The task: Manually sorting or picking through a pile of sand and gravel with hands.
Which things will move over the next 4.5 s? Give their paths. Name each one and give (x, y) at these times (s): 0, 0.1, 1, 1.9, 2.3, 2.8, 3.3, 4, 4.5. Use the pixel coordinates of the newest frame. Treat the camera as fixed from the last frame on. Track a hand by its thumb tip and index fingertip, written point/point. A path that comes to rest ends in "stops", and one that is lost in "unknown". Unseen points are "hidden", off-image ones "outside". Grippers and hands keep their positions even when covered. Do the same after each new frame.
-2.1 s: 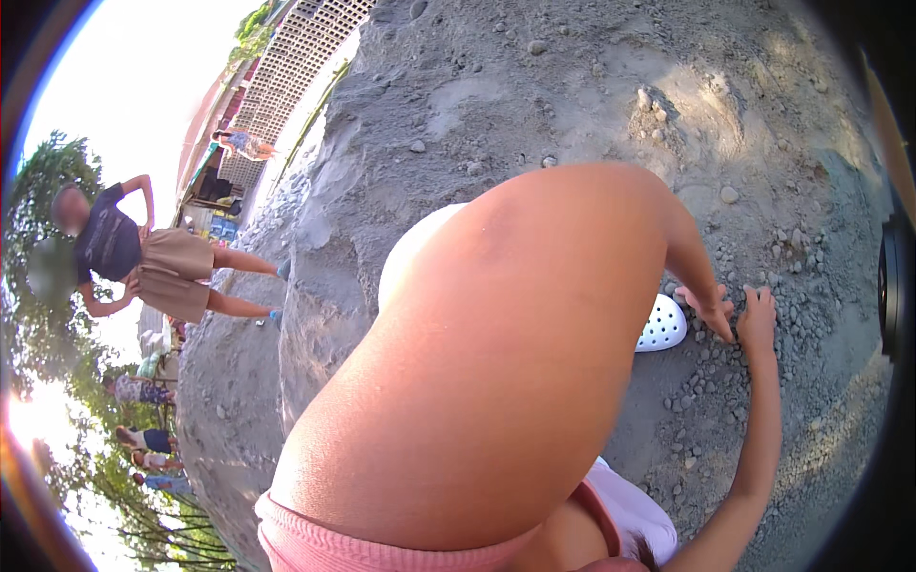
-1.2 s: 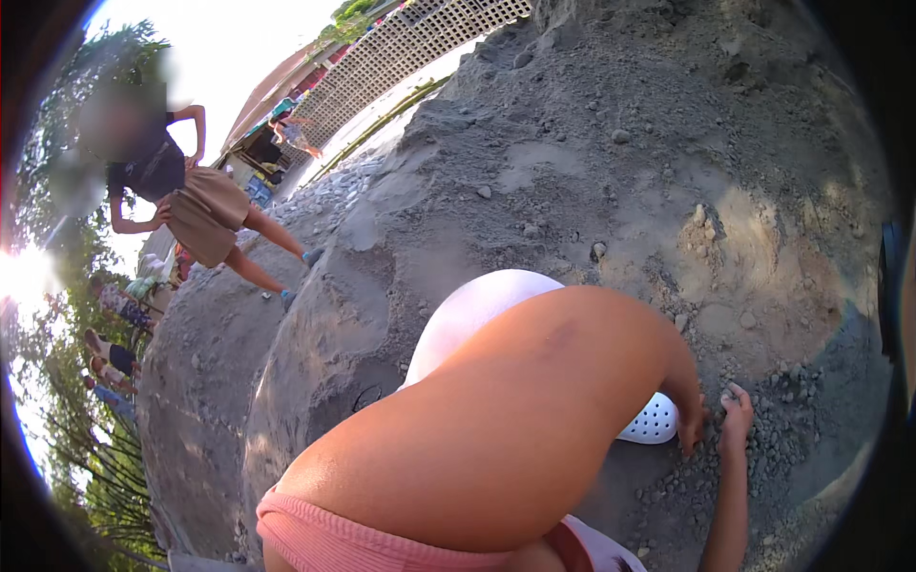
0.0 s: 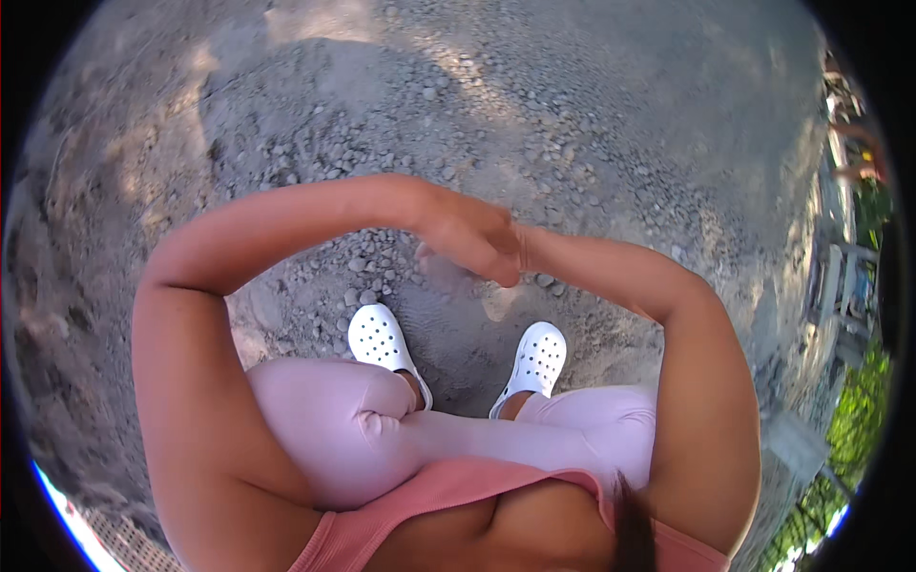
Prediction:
left hand: (491, 277)/(490, 272) (514, 261)/(528, 258) (507, 171)/(521, 167) (415, 126)/(412, 120) (410, 183)/(420, 163) (408, 193)/(426, 173) (430, 215)/(432, 190) (426, 241)/(437, 214) (403, 254)/(420, 226)
right hand: (701, 422)/(679, 434) (473, 207)/(448, 230) (665, 361)/(672, 338) (532, 199)/(540, 194) (398, 280)/(398, 254) (433, 274)/(423, 264) (443, 280)/(431, 258) (465, 258)/(470, 241) (469, 268)/(466, 249)

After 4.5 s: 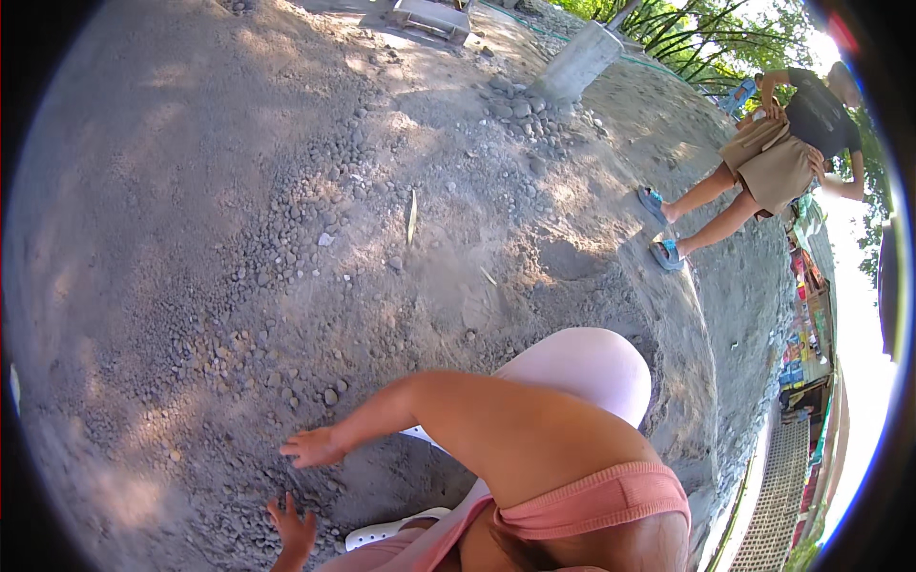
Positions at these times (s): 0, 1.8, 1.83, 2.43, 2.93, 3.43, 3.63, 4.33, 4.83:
handful of gray pebbles: hidden (303, 463) (304, 464) (297, 452) (290, 488) (299, 492) (296, 498) hidden hidden
left hand: (310, 516)/(286, 496) (282, 487)/(281, 476) (280, 486)/(280, 476) (247, 565)/(235, 566) (257, 534)/(239, 541) (262, 534)/(242, 529) (271, 531)/(253, 526) (278, 532)/(267, 525) (279, 542)/(262, 539)
right hand: (321, 462)/(304, 463) (308, 462)/(299, 468) (307, 462)/(297, 467) (301, 458)/(290, 460) (294, 495)/(283, 495) (304, 497)/(296, 498) (300, 503)/(294, 504) (295, 530)/(268, 522) (314, 534)/(270, 528)

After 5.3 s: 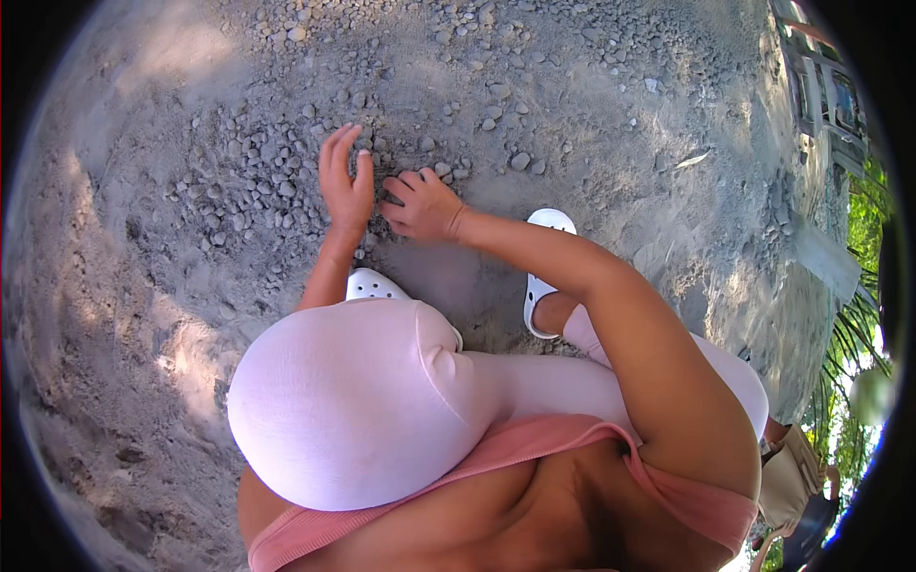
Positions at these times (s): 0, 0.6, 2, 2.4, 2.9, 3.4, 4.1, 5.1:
handful of gray pebbles: hidden hidden hidden hidden (414, 131) (427, 155) (468, 168) hidden
left hand: (358, 152)/(357, 130) (406, 151)/(415, 129) (429, 175)/(425, 144) (411, 184)/(403, 156) (298, 46)/(289, 20) (359, 66)/(339, 42) (397, 178)/(403, 145) (425, 183)/(433, 150)
right hand: (398, 223)/(390, 210) (705, 185)/(696, 170) (467, 31)/(477, 8) (495, 79)/(479, 62) (407, 138)/(393, 125) (431, 136)/(413, 139) (453, 146)/(450, 160) (554, 173)/(544, 155)

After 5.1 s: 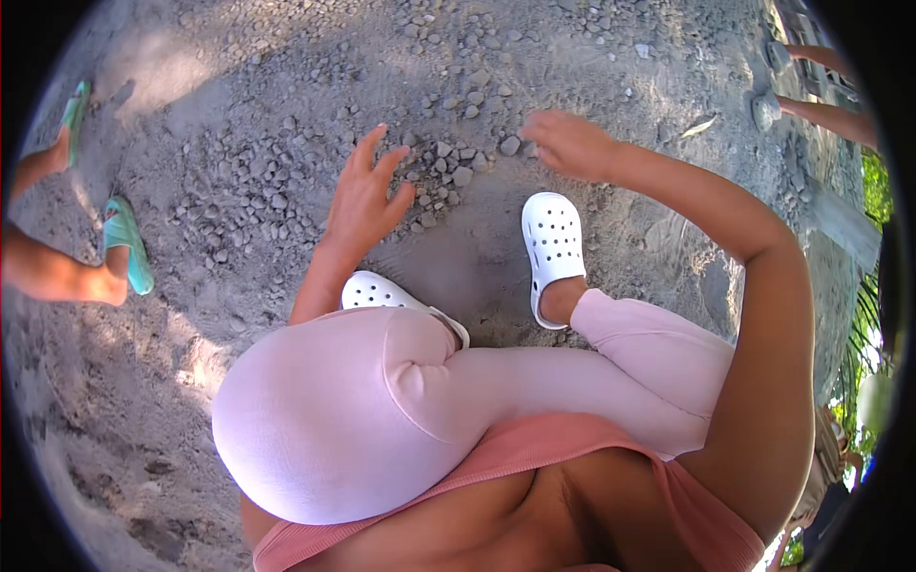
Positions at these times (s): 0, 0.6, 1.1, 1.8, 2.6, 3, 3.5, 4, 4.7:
handful of gray pebbles: hidden hidden hidden hidden hidden hidden (473, 170) (450, 184) (434, 196)
left hand: (401, 185)/(404, 150) (378, 194)/(375, 162) (358, 198)/(356, 164) (359, 189)/(351, 158) (244, 154)/(208, 145) (251, 133)/(227, 119) (273, 148)/(250, 140) (272, 162)/(252, 159) (286, 163)/(253, 159)
right hand: (538, 155)/(526, 137) (533, 160)/(512, 151) (707, 200)/(703, 189) (447, 193)/(424, 160) (484, 188)/(465, 159) (488, 191)/(467, 168) (484, 188)/(471, 164) (456, 156)/(427, 176) (429, 168)/(405, 192)

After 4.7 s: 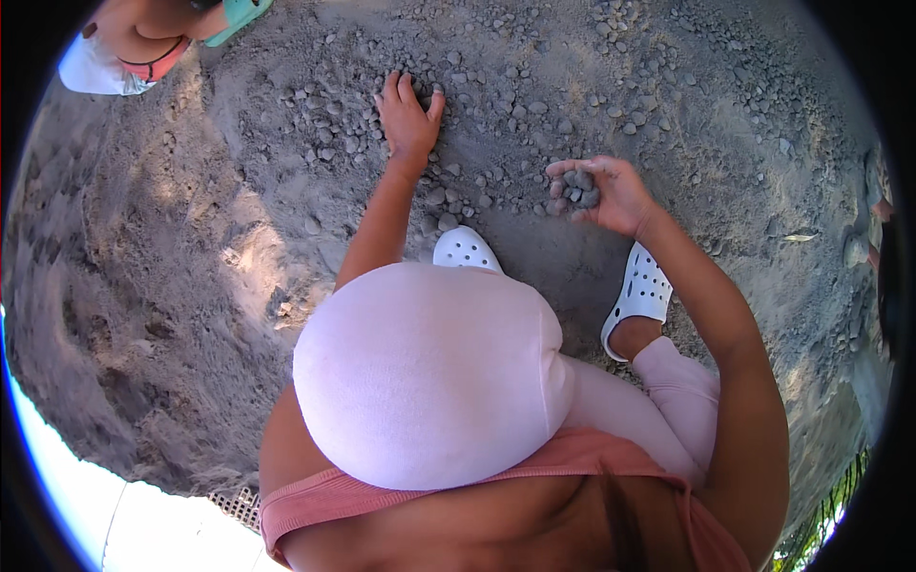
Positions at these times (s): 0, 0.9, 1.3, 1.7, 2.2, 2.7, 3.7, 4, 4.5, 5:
handful of gray pebbles: (578, 189) (563, 187) (584, 190) (775, 251) (770, 202) (706, 140) (721, 269) (784, 296) hidden hidden
left hand: (438, 91)/(407, 72) (467, 130)/(452, 100) (448, 113)/(440, 106) (662, 67)/(640, 59) (796, 237)/(802, 212) (749, 137)/(743, 114) (833, 159)/(835, 129) (791, 102)/(791, 73) (789, 75)/(797, 50) (728, 62)/(751, 47)
right hand: (586, 162)/(552, 172) (569, 162)/(535, 169) (589, 164)/(552, 172) (780, 212)/(741, 234) (771, 135)/(737, 119) (716, 98)/(693, 93) (737, 252)/(728, 241) (797, 300)/(796, 295) (827, 293)/(817, 272) (790, 182)/(790, 176)

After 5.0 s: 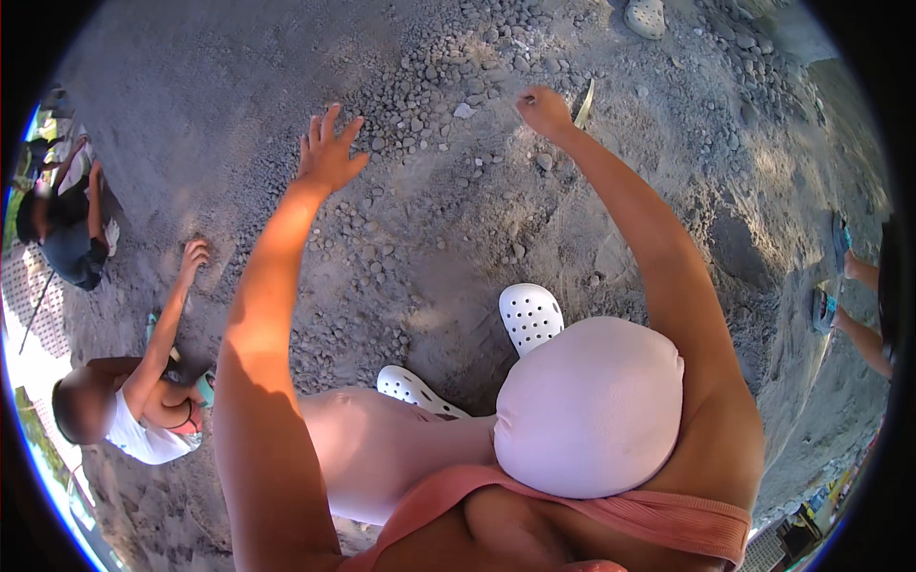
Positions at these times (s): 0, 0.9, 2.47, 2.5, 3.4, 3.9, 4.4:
left hand: (362, 158)/(358, 120) (373, 215)/(366, 181) (388, 184)/(362, 165) (380, 190)/(355, 171) (348, 323)/(378, 269) (392, 321)/(414, 278) (433, 286)/(446, 247)
right hand: (520, 106)/(521, 98) (484, 93)/(476, 67) (441, 162)/(418, 147) (414, 167)/(393, 153) (400, 105)/(398, 73) (398, 103)/(395, 68) unknown

